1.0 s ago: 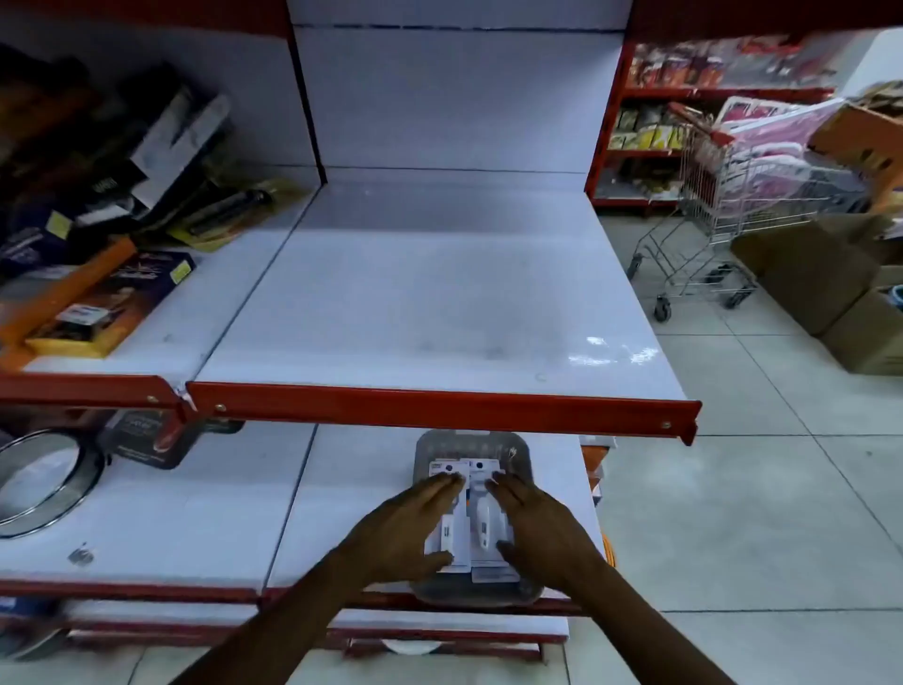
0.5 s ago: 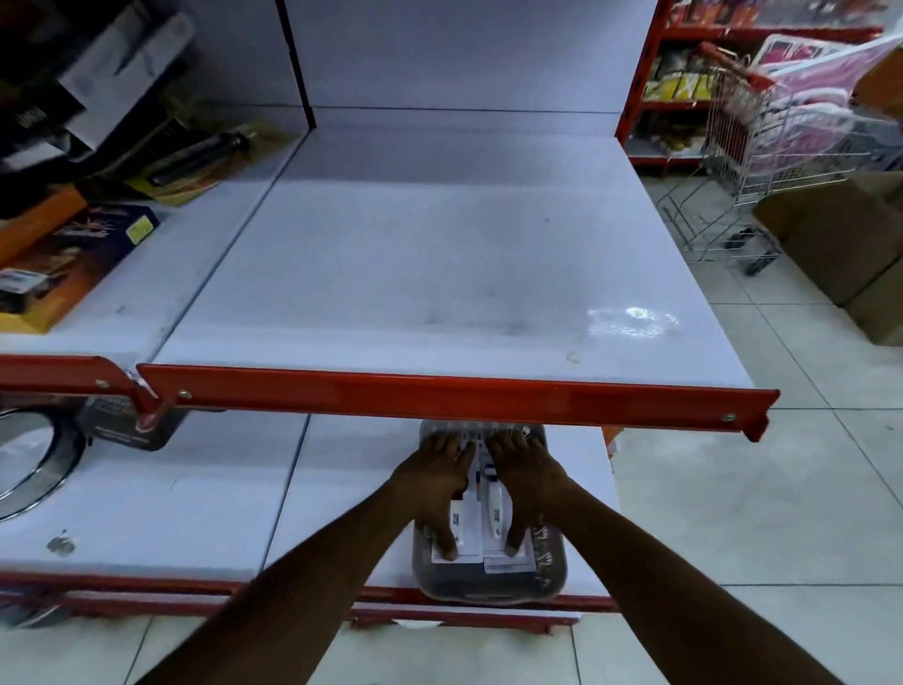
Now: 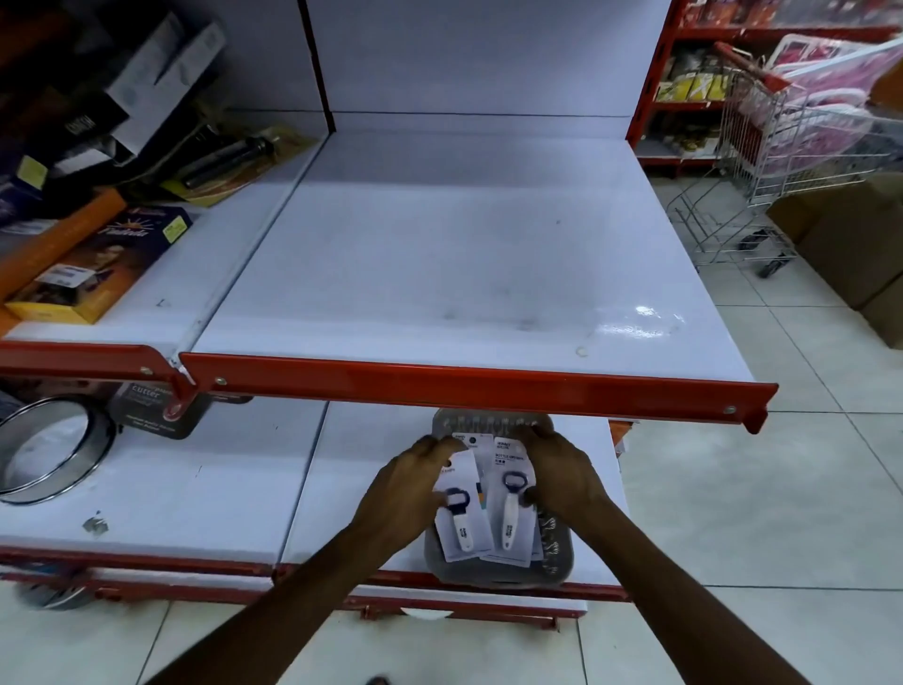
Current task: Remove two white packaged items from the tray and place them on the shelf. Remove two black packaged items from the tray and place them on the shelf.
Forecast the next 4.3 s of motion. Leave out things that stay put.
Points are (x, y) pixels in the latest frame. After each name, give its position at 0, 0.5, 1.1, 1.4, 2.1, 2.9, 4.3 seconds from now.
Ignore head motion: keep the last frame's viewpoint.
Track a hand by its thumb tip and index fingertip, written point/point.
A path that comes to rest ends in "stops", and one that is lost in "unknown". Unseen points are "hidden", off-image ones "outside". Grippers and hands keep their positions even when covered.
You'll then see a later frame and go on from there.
white bottle opener pack: (460, 508) (422, 427) (448, 294) (447, 307) (399, 308) (411, 326) (411, 326)
white bottle opener pack: (512, 500) (542, 425) (533, 285) (524, 307) (475, 308) (475, 320) (475, 320)
black bottle opener pack: hidden (472, 587) (472, 587) (472, 587) (472, 587) (472, 587) (480, 500)
black bottle opener pack: hidden (545, 621) (545, 621) (545, 621) (545, 621) (545, 621) (522, 503)
left hand: (460, 495)/(460, 443) (402, 368)/(392, 328) (445, 236)/(438, 221) (472, 321)/(477, 262) (420, 338)/(432, 276) (431, 358)/(435, 290) (472, 509)/(484, 430)
right hand: (519, 504)/(510, 432) (589, 386)/(571, 356) (560, 234)/(549, 203) (523, 284)/(524, 257) (465, 301)/(465, 279) (526, 330)/(516, 283) (522, 481)/(516, 437)

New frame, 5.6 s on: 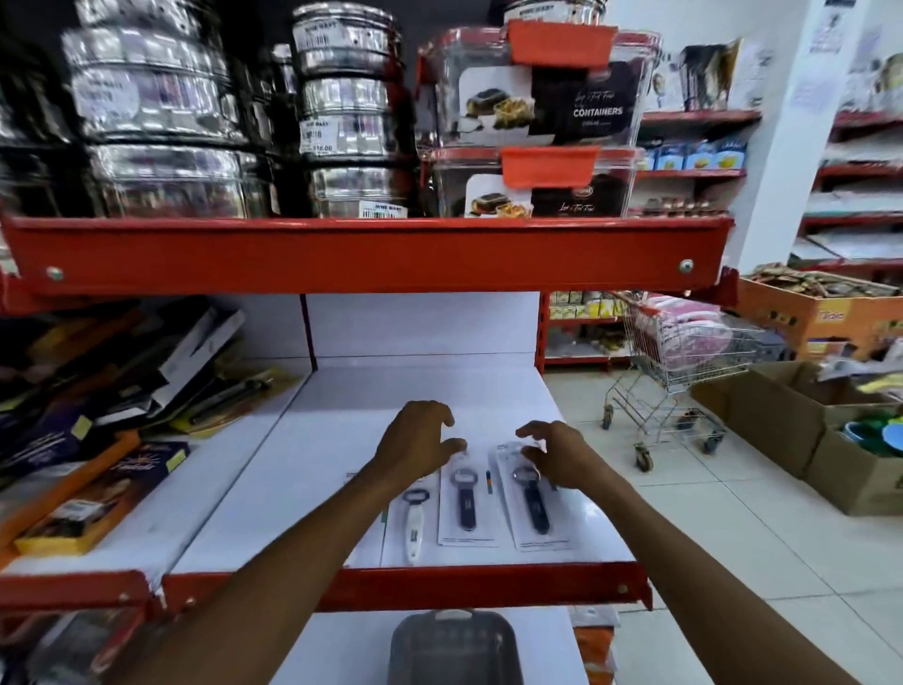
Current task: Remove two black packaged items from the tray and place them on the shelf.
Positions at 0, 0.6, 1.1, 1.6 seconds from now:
black bottle opener pack: (466, 497) (472, 509) (469, 519) (412, 516)
black bottle opener pack: (531, 496) (532, 509) (529, 518) (470, 518)
left hand: (465, 444)/(450, 424) (476, 521)/(475, 465) (476, 540)/(477, 481) (419, 541)/(424, 467)
right hand: (528, 449)/(522, 436) (533, 498)/(520, 473) (527, 512)/(516, 488) (473, 514)/(470, 474)

